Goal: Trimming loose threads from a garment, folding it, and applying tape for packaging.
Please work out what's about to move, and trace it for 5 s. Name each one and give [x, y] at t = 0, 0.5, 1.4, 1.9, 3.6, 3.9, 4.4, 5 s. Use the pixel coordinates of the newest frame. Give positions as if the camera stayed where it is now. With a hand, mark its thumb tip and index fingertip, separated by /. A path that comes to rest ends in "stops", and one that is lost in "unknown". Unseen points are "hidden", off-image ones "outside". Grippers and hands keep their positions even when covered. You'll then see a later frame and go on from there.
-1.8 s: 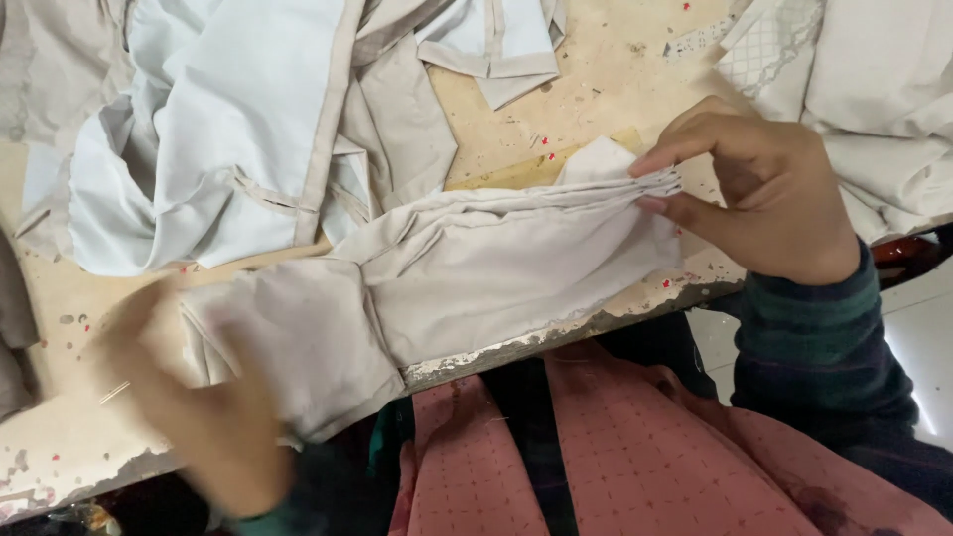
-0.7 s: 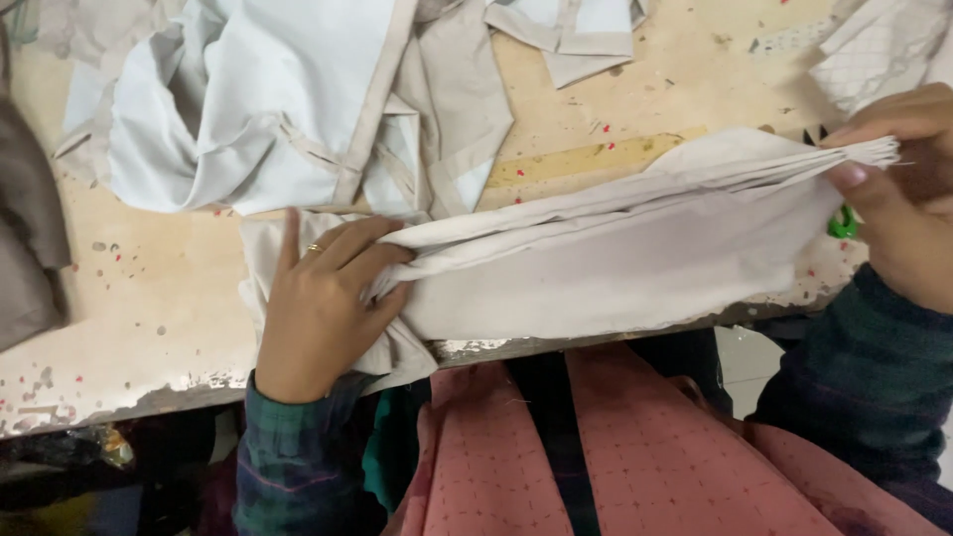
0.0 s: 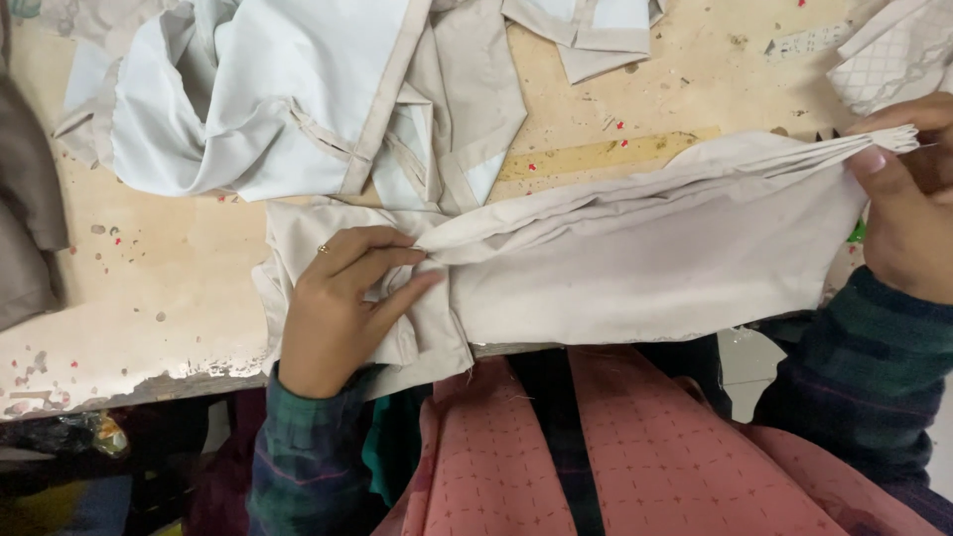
beige short-sleeved garment: [566, 268] [565, 273] [562, 273] [537, 287] [509, 164] [454, 199] stops
left hand: [434, 277]/[418, 253] [415, 269]/[424, 260] [392, 302]/[376, 312] [341, 311]/[315, 349] [200, 308]/[212, 295] [370, 307]/[392, 294] [366, 305]/[397, 294] [360, 303]/[385, 294]
right hand: [857, 138]/[864, 129] [851, 136]/[857, 125] [844, 143]/[852, 134] [816, 207]/[819, 192] [914, 153]/[896, 142] [704, 249]/[692, 234] [624, 282]/[616, 251] [650, 261]/[654, 262]

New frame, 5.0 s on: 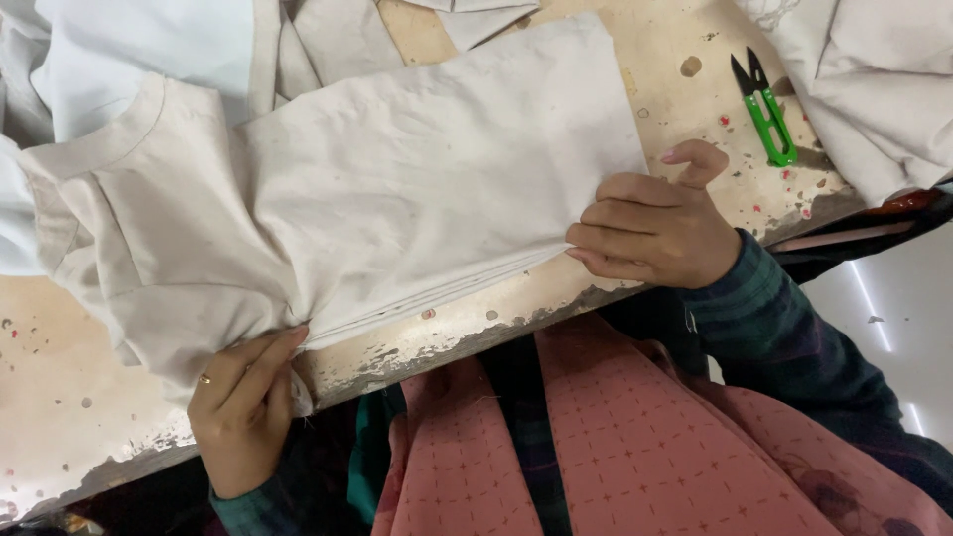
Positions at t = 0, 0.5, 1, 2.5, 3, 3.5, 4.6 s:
left hand: [276, 346]/[298, 330] [256, 351]/[277, 338] [254, 351]/[271, 339] [268, 356]/[287, 342] [299, 347]/[315, 332] stops
right hand: [576, 229]/[581, 230] [613, 212]/[617, 215] [625, 211]/[634, 217] [635, 205]/[647, 199] [605, 241]/[616, 248] [603, 219]/[596, 236] [626, 230]/[580, 248]

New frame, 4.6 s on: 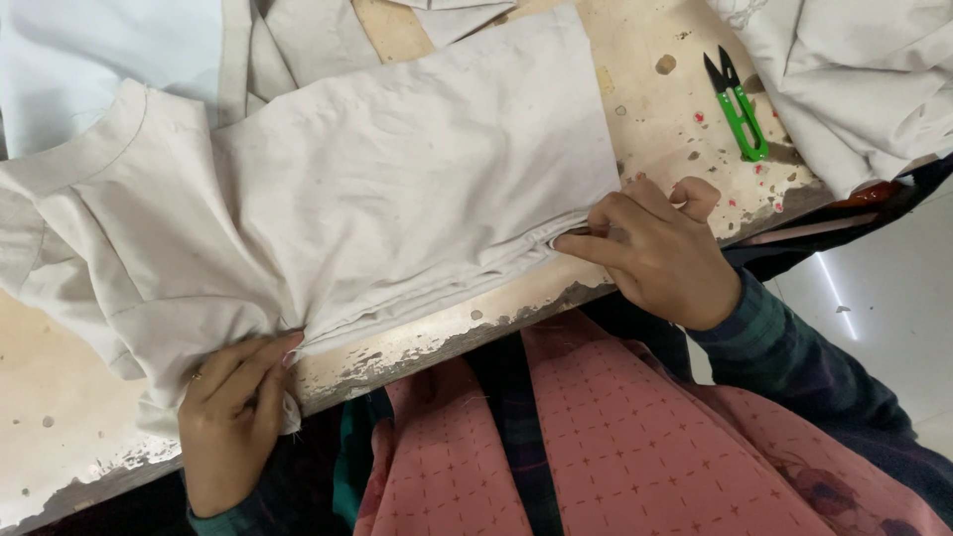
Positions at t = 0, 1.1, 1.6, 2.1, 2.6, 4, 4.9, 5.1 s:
beige short-sleeved garment: [328, 208] [325, 204] [322, 207] [323, 214] [319, 214] [314, 213] [306, 224] [304, 225]
left hand: [277, 358]/[293, 337] [255, 353]/[270, 340] [277, 359]/[274, 320] [556, 260]/[550, 237] [570, 257]/[534, 228] [537, 246]/[539, 254] [559, 232]/[563, 221] [549, 225]/[560, 223]
right hand: [608, 226]/[563, 245] [619, 242]/[619, 223] [606, 227]/[611, 224] [602, 229]/[608, 224] [600, 220]/[600, 211] [585, 208]/[586, 199] stops

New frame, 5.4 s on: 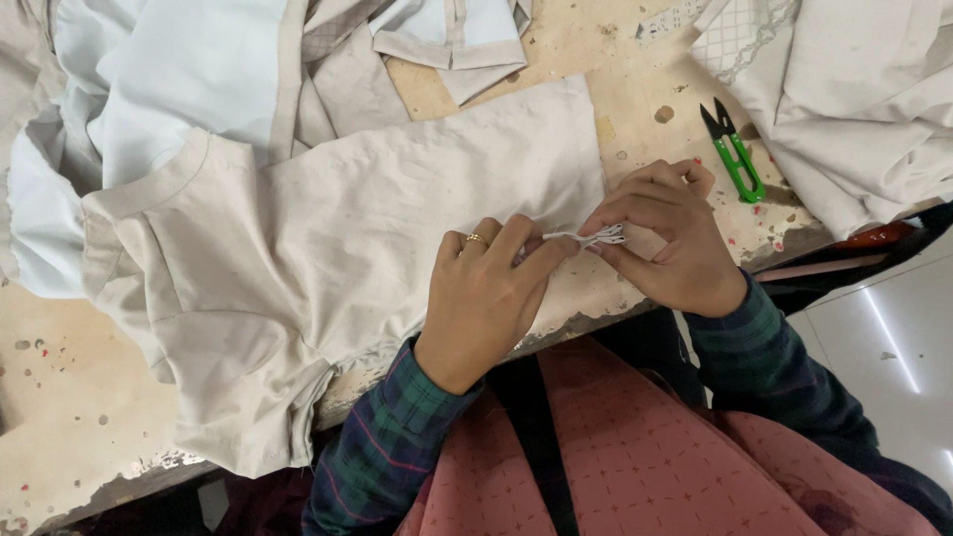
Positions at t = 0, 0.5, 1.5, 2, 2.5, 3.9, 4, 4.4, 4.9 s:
beige short-sleeved garment: [340, 253] [342, 249] [348, 243] [347, 244] [349, 244] [348, 245] [348, 246] [412, 223] [199, 238]
left hand: [548, 256]/[564, 253] [533, 254]/[549, 251] [543, 277]/[551, 267] [528, 278]/[524, 248] [523, 280]/[512, 252] [519, 287]/[499, 264] [520, 286]/[499, 264] [372, 365]/[351, 310] [181, 454]/[173, 430]
right hand: [588, 241]/[588, 234] [586, 240]/[586, 234] [594, 253]/[598, 248] [606, 252]/[605, 249] [603, 263]/[610, 247] [606, 255]/[618, 242] [605, 256]/[617, 241] [710, 189]/[720, 182] [599, 10]/outside

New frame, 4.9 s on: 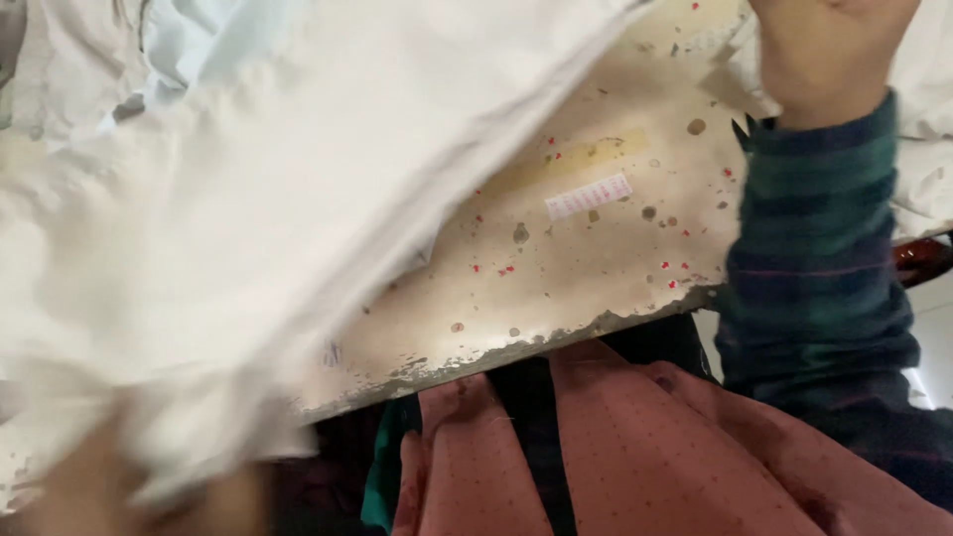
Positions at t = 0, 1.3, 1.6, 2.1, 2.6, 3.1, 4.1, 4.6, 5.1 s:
beige short-sleeved garment: [268, 216] [504, 220] [552, 200] [564, 224] [559, 187] [535, 199] [521, 193] stops
roll of white masking tape: hidden hidden hidden hidden hidden [601, 59] [537, 276] [525, 279] [542, 299]
red pen: hidden hidden hidden outside outside outside [655, 26] stops
left hand: [220, 426]/[213, 403] [346, 414]/[355, 367] [547, 189]/[553, 184] [522, 172]/[461, 130] [590, 280]/[570, 195] [587, 287]/[548, 204] [570, 288]/[521, 219] [552, 286]/[518, 240] [564, 316]/[536, 248]
right hand: [645, 25]/outside [459, 376]/[425, 315] [532, 339]/[508, 319] [654, 189]/[656, 154] outside [694, 21]/outside [573, 303]/[577, 258] [567, 301]/[574, 303] [590, 284]/[583, 281]

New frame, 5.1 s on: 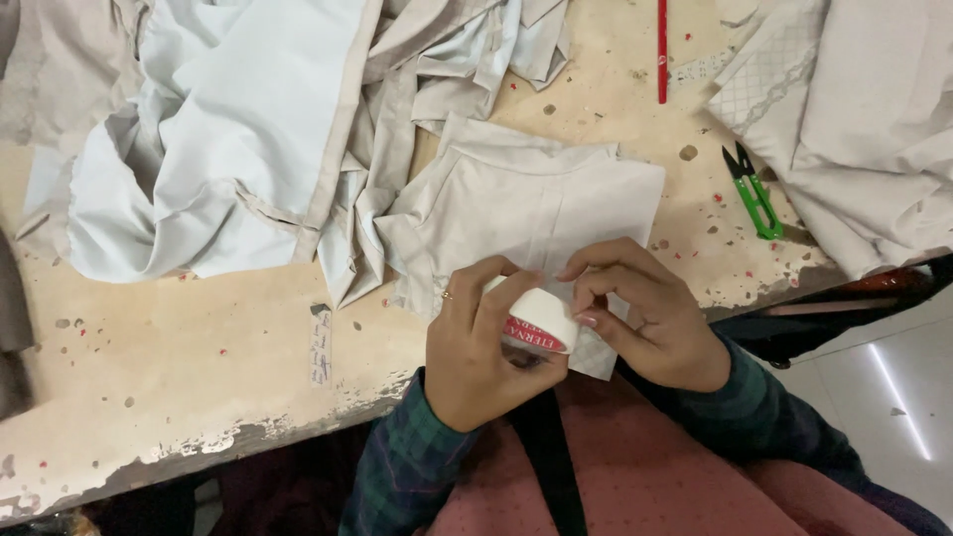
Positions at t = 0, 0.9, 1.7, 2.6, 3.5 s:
roll of white masking tape: [536, 325] [514, 297] [523, 304] [515, 299] [379, 326]
strip of white masking tape: hidden [570, 320] [593, 340] [589, 346] [655, 204]
left hand: [557, 341]/[531, 275] [561, 336]/[498, 246] [572, 338]/[493, 251] [568, 333]/[499, 246] [455, 347]/[330, 280]
right hand: [584, 311]/[577, 308] [560, 331]/[597, 268] [566, 311]/[570, 309] [558, 331]/[560, 330] [623, 214]/[621, 204]

